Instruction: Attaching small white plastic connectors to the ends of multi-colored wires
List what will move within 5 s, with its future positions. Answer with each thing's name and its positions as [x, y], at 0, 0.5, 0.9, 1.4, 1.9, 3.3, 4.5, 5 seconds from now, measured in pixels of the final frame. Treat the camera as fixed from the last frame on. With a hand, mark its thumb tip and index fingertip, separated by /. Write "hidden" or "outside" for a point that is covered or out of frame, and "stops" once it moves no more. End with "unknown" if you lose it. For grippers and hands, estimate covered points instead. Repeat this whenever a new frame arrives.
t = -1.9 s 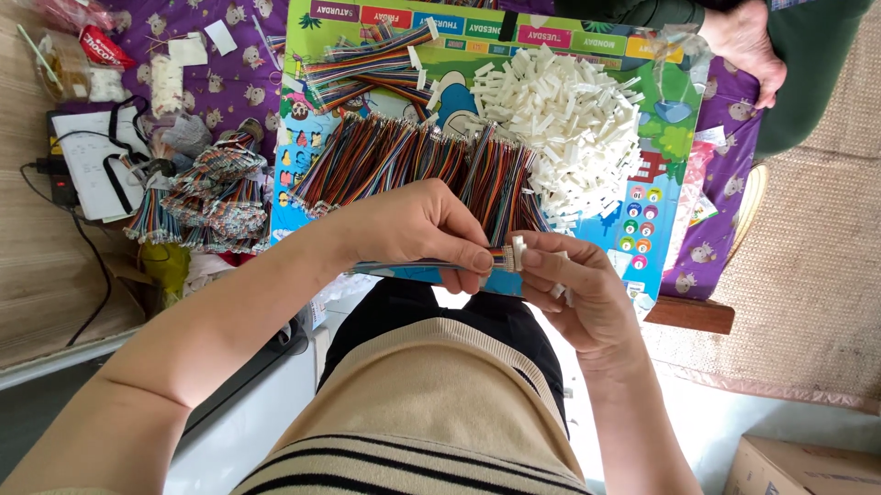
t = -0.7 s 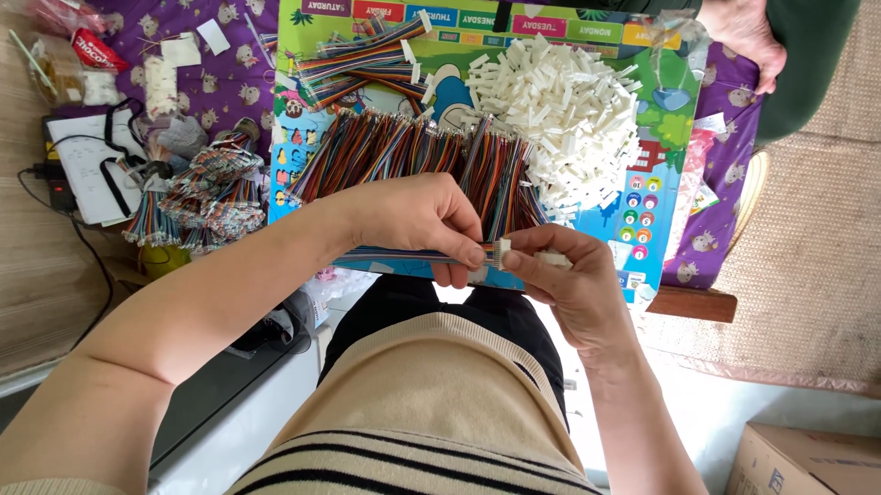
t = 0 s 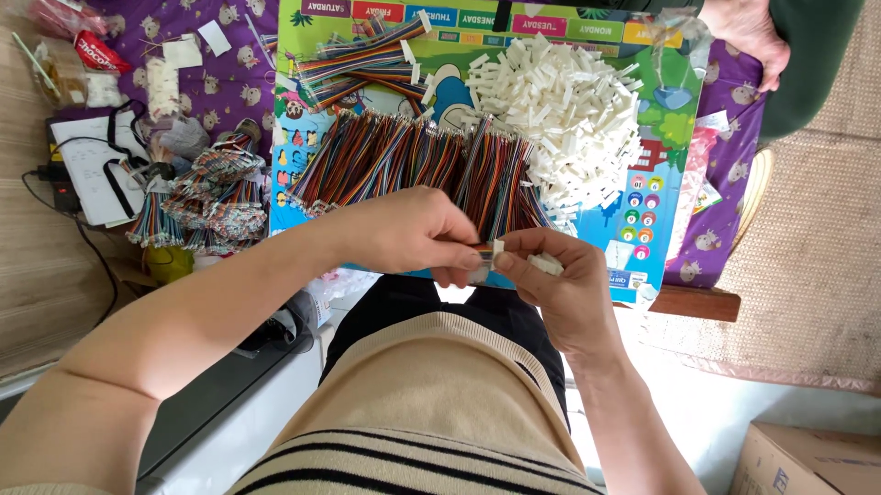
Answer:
multi-colored wire ribbon: [427, 258] [439, 241] [436, 245] [352, 91] [359, 79] stops
small white plastic connector: [497, 252] [497, 238] [492, 242] [456, 153] [420, 65] stops
multi-colored wire ribbon: hidden hidden hidden hidden hidden [504, 175] [470, 274] [458, 274]
left hand: [478, 264]/[470, 281] [483, 249]/[472, 274] [468, 245]/[461, 273] [441, 123]/[440, 103] [519, 250]/[488, 243] [528, 199]/[530, 211] [524, 250]/[503, 264] [526, 259]/[509, 271]
right hand: [496, 257]/[499, 248] [496, 247]/[498, 241] [489, 247]/[491, 238] [562, 208]/[544, 223] [531, 229]/[520, 249] [510, 254]/[503, 265] [537, 205]/[520, 229] [520, 208]/[514, 214]

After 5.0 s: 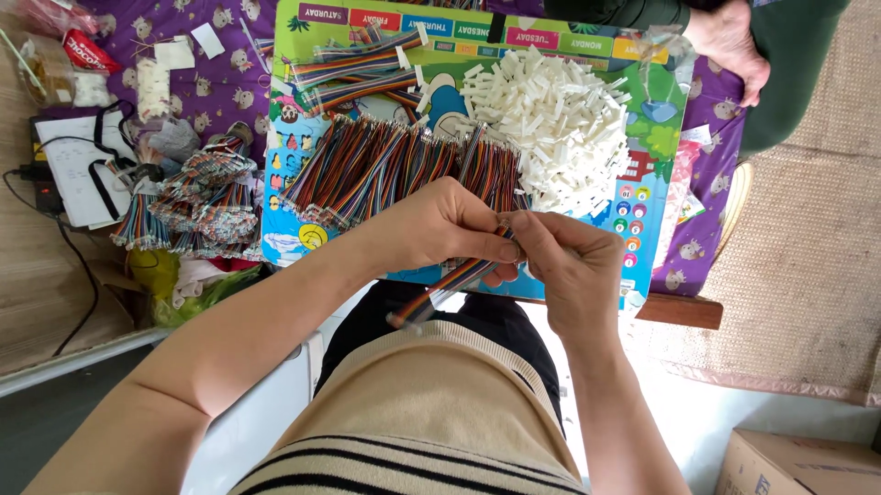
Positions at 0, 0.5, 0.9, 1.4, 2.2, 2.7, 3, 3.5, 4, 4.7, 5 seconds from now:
multi-colored wire ribbon: [454, 279] [444, 279] [458, 262] [455, 263] [433, 268] [439, 271] [440, 276] [434, 266] [422, 267] [419, 257] [419, 253]
handful of white plastic connectors: hidden [558, 247] [530, 259] [525, 261] [528, 253] [528, 283] [538, 294] hidden hidden hidden hidden
left hand: [522, 264]/[504, 276] [517, 259]/[512, 264] [507, 243]/[515, 244] [503, 246]/[511, 247] [494, 254]/[492, 266] [490, 258]/[494, 265] [493, 275]/[494, 280] [492, 268]/[492, 272] [483, 282]/[483, 285] [477, 275]/[472, 285] [479, 269]/[473, 279]
right hand: [515, 214]/[509, 220] [489, 212]/[492, 219] [528, 209]/[517, 233] [525, 213]/[507, 230] [521, 253]/[511, 194] [498, 251]/[490, 242] [501, 260]/[491, 256] [499, 275]/[488, 256] [508, 272]/[496, 250] stops

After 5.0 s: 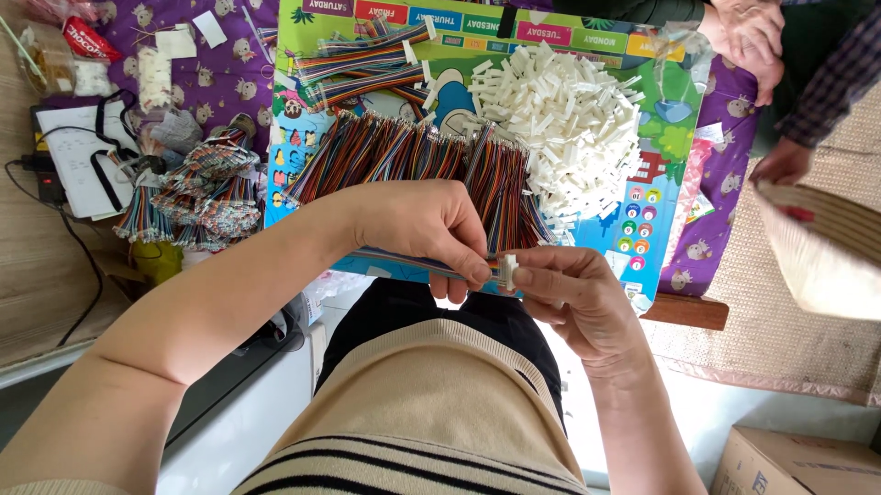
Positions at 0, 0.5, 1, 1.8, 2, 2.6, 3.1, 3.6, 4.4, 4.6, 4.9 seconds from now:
multi-colored wire ribbon: [424, 263] [420, 259] [419, 268] [414, 272] [420, 276] [424, 279] [438, 279] [447, 269] [427, 231] [421, 231] [371, 81]
small white plastic connector: [509, 271] [506, 268] [502, 275] [494, 274] [499, 275] [490, 273] [494, 268] [499, 260] [508, 252] [505, 248] [472, 181]
handful of white plastic connectors: hidden [554, 276] [550, 278] [545, 282] [544, 280] [537, 287] [537, 279] [540, 278] [539, 300] [537, 297] hidden
left hand: [486, 280]/[479, 289] [485, 278]/[481, 285] [482, 286]/[476, 294] [479, 285]/[472, 292] [479, 289]/[475, 297] [470, 283]/[461, 303] [474, 274]/[465, 294] [473, 265]/[458, 276] [485, 262]/[471, 252] [487, 256]/[477, 255] [440, 96]/[433, 111]
right hand: [515, 283]/[503, 257] [510, 284]/[506, 264] [504, 287]/[496, 268] [494, 286]/[495, 266] [501, 286]/[496, 270] [493, 285]/[491, 271] [492, 278]/[491, 265] [495, 274]/[498, 263] [506, 263]/[504, 259] [504, 260]/[501, 255] [537, 227]/[527, 237]

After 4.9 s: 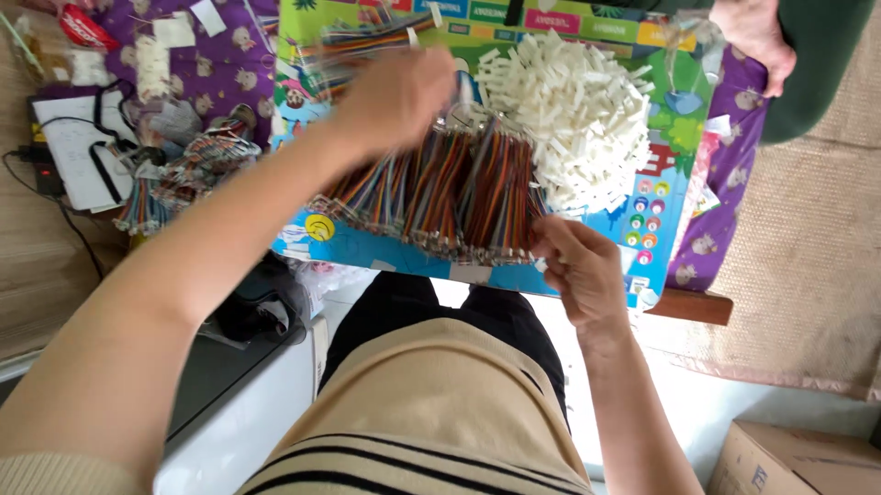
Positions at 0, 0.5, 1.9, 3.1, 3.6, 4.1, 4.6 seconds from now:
multi-colored wire ribbon: [379, 66] [369, 19] stops
small white plastic connector: [481, 170] [420, 42] stops
multi-colored wire ribbon: hidden hidden [512, 220] [472, 284] [466, 277] [472, 285] [481, 279]
handful of white plastic connectors: hidden hidden hidden [567, 288] [554, 268] [552, 279] hidden
left hand: [448, 82]/[440, 97] [514, 256]/[488, 240] [541, 176]/[556, 188] [542, 273]/[540, 273] [527, 266]/[528, 276] [524, 280]/[524, 290] [521, 282]/[529, 287]
right hand: [548, 218]/[536, 228] [521, 236]/[512, 246] [514, 291]/[499, 293] [556, 219]/[539, 239] [551, 239]/[540, 216] [537, 238]/[526, 218] [534, 278]/[524, 253]

